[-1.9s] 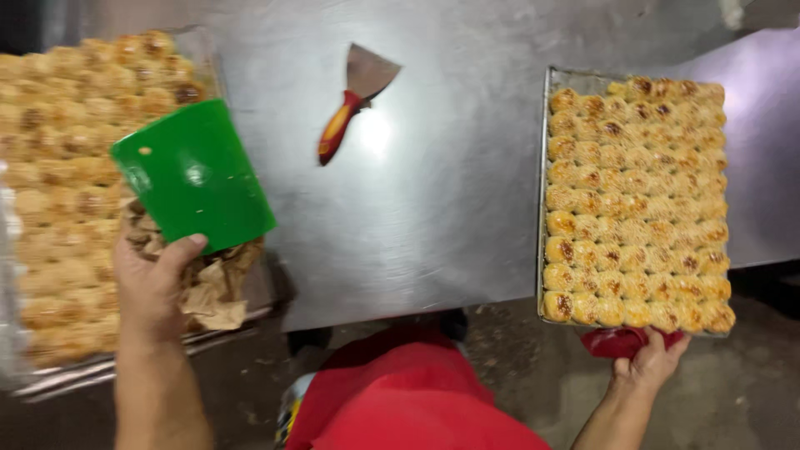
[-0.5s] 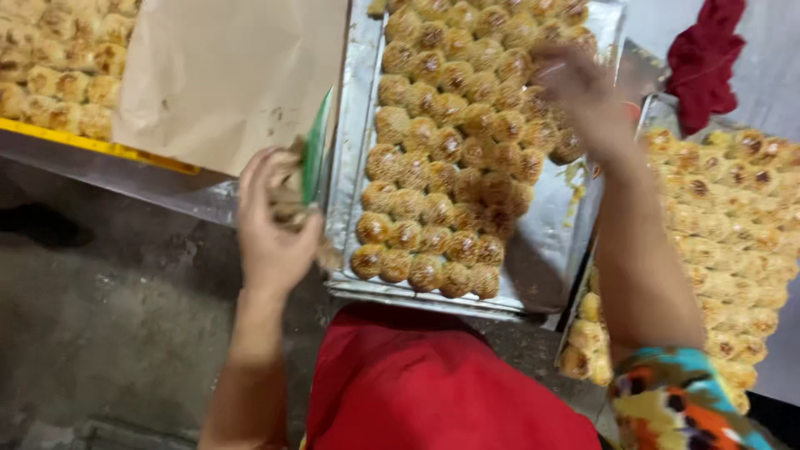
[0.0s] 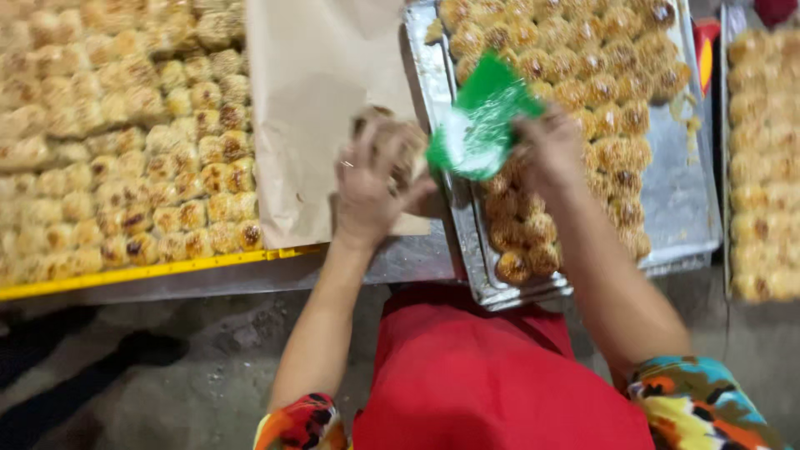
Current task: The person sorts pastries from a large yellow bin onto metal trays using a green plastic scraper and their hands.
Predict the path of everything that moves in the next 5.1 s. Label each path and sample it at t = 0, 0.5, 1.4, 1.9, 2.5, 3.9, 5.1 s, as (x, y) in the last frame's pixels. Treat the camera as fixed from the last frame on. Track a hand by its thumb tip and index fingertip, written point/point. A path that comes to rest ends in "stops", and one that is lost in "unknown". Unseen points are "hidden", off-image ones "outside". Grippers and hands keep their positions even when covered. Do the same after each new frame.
green plastic scraper: (482, 119) (640, 193) (643, 177) (689, 14) (679, 8) outside (648, 23)
crumpled brown paper: (390, 148) (300, 38) stops
left hand: (436, 193)/(405, 128) (452, 193)/(433, 120) (475, 274)/(457, 172) (481, 196)/(447, 97) (478, 194)/(443, 100) outside outside
right hand: (516, 118)/(522, 108) (663, 181)/(675, 171) (656, 168)/(674, 143) (701, 10)/outside outside outside (643, 8)/outside

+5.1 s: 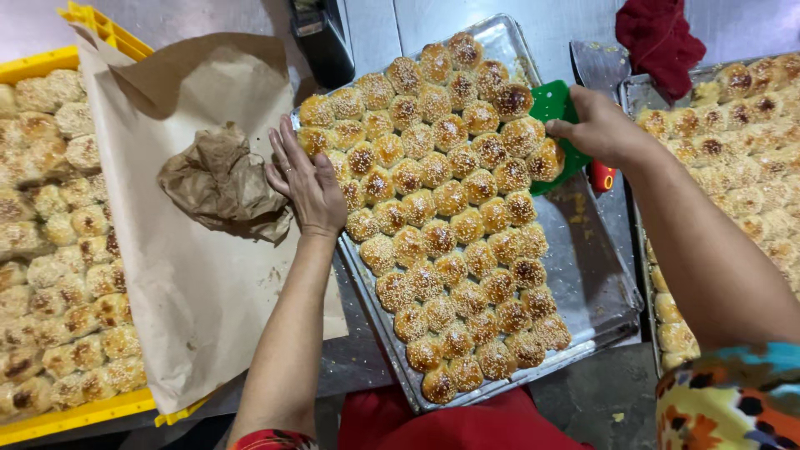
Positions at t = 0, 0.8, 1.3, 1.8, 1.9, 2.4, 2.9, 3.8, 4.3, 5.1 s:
green plastic scraper: (555, 135) (531, 118) (527, 120) (526, 121) (535, 119) (540, 118) (428, 163) outside (79, 258) (553, 264)
row of three sesame pastries: (525, 135) (494, 118) (495, 123) (492, 125) (496, 126) (511, 121) (411, 179) outside hidden hidden
left hand: (323, 152)/(283, 116) (497, 147)/(481, 70) (497, 155)/(476, 82) (495, 157)/(469, 80) (494, 158)/(467, 83) (507, 159)/(486, 77) (423, 278)/(339, 139) outside outside (394, 353)/(373, 307)
right hand: (547, 125)/(549, 114) (529, 106)/(527, 92) (527, 108)/(524, 98) (524, 104)/(519, 95) (531, 105)/(521, 95) (533, 107)/(522, 89) (412, 154)/(405, 130) outside (121, 261)/(121, 245) (559, 258)/(567, 243)

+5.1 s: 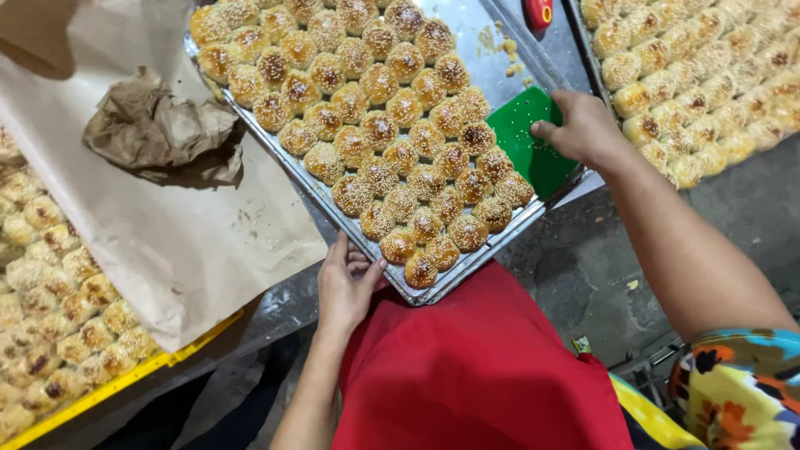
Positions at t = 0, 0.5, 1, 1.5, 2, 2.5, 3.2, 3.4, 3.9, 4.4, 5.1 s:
green plastic scraper: (531, 140) (517, 140) (515, 166) (521, 156) (531, 145) (207, 130) (33, 165) (74, 196) (64, 158) (66, 193) (397, 136)
clump of sesame pastries: (485, 185) (485, 185) (486, 184) (500, 183) (498, 167) (158, 209) (12, 235) (11, 234) (19, 216) outside hidden
left hand: (380, 265)/(349, 226) (388, 263)/(353, 224) (385, 263)/(348, 226) (504, 238)/(444, 160) (507, 231)/(444, 149) (214, 306)/outside (22, 280)/outside (29, 283)/outside (32, 251)/outside (17, 288)/outside (60, 264)/outside
right hand: (535, 131)/(543, 113) (510, 150)/(517, 140) (507, 159)/(497, 152) (512, 157)/(505, 157) (522, 142)/(502, 134) (199, 136)/(228, 135) (19, 139)/(37, 133) (63, 173)/(86, 170) (73, 140)/(83, 137) (76, 169)/(91, 167) (425, 88)/(422, 80)

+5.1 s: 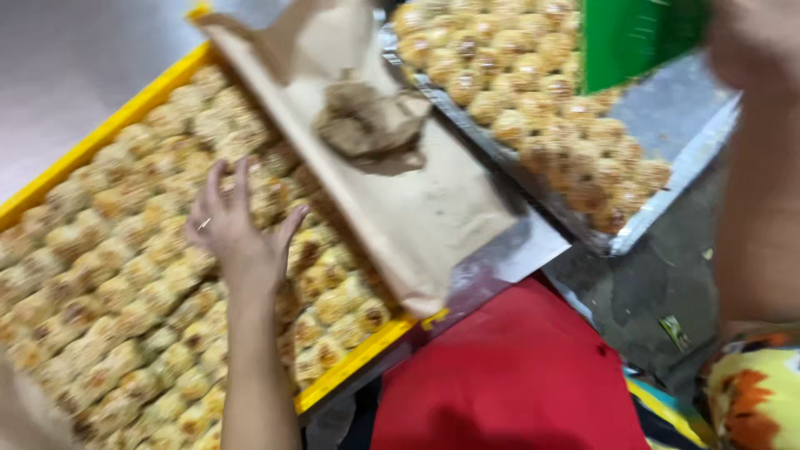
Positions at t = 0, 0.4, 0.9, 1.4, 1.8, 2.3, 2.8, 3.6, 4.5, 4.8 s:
green plastic scraper: (638, 37) (687, 142) (657, 129) (672, 127) (679, 146) (663, 131) (655, 145) (356, 245) (218, 317) (343, 205)
clump of sesame pastries: hidden (689, 150) (689, 150) (689, 150) (689, 150) (693, 152) (683, 152) (316, 343) (162, 407) hidden
left hand: (308, 212)/(247, 162) (572, 239)/(531, 191) (601, 226)/(545, 173) (608, 224)/(551, 170) (613, 226)/(553, 173) (660, 241)/(603, 165) (662, 224)/(602, 156) (403, 325)/(271, 348) (244, 355)/(168, 385) (306, 347)/(221, 368)
right hand: outside (704, 122)/(707, 112) (661, 114)/(674, 103) (670, 120)/(676, 114) (670, 132)/(675, 129) (669, 138)/(673, 133) (654, 141)/(636, 137) (333, 236)/(326, 233) (213, 294)/(214, 299) (397, 169)/(394, 154)

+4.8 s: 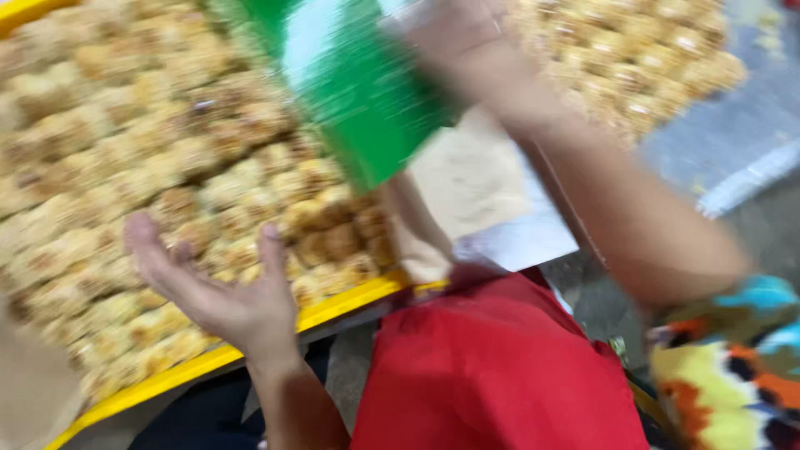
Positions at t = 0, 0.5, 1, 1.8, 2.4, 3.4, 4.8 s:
green plastic scraper: (350, 81) (674, 165) outside (698, 89) (701, 101) (735, 68) (241, 195)
small group of sesame pastries: hidden (685, 39) (685, 39) (685, 60) (705, 60) (741, 66) (148, 178)
left hand: (271, 234)/(160, 228) (608, 218)/(585, 129) (611, 226)/(576, 141) (630, 207)/(591, 130) (686, 114)/(670, 23) (699, 114)/(729, 16) (181, 232)/(160, 185)
right hand: (428, 51)/(426, 35) (703, 153)/(710, 143) outside (730, 50)/(710, 40) (724, 51)/(703, 39) (758, 65)/(756, 48) (181, 133)/(202, 137)

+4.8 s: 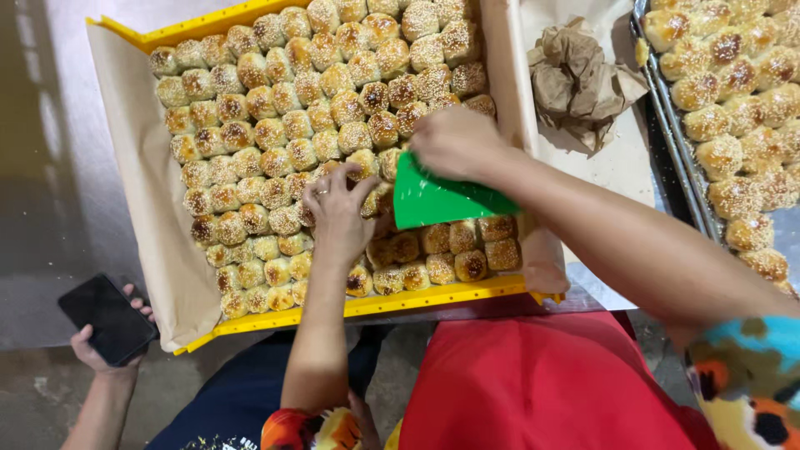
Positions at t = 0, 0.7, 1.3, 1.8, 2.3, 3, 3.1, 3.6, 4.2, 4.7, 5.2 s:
green plastic scraper: (444, 198) (440, 201) (786, 149) outside outside outside outside outside outside outside outside
sesame pastry piece: hidden hidden hidden outside (718, 80) (530, 102) (534, 97) (498, 91) hidden hidden hidden
left hand: (381, 220)/(380, 179) (383, 211)/(374, 168) (475, 214)/(466, 169) outside (712, 121)/(688, 66) (525, 141)/(533, 104) (537, 136)/(537, 94) (507, 120)/(504, 60) (698, 151)/(679, 107) (728, 145)/(704, 90) (732, 129)/(693, 80)
right hand: (419, 140)/(425, 146) (406, 150)/(403, 144) outside/(797, 107) outside outside outside outside outside outside outside outside

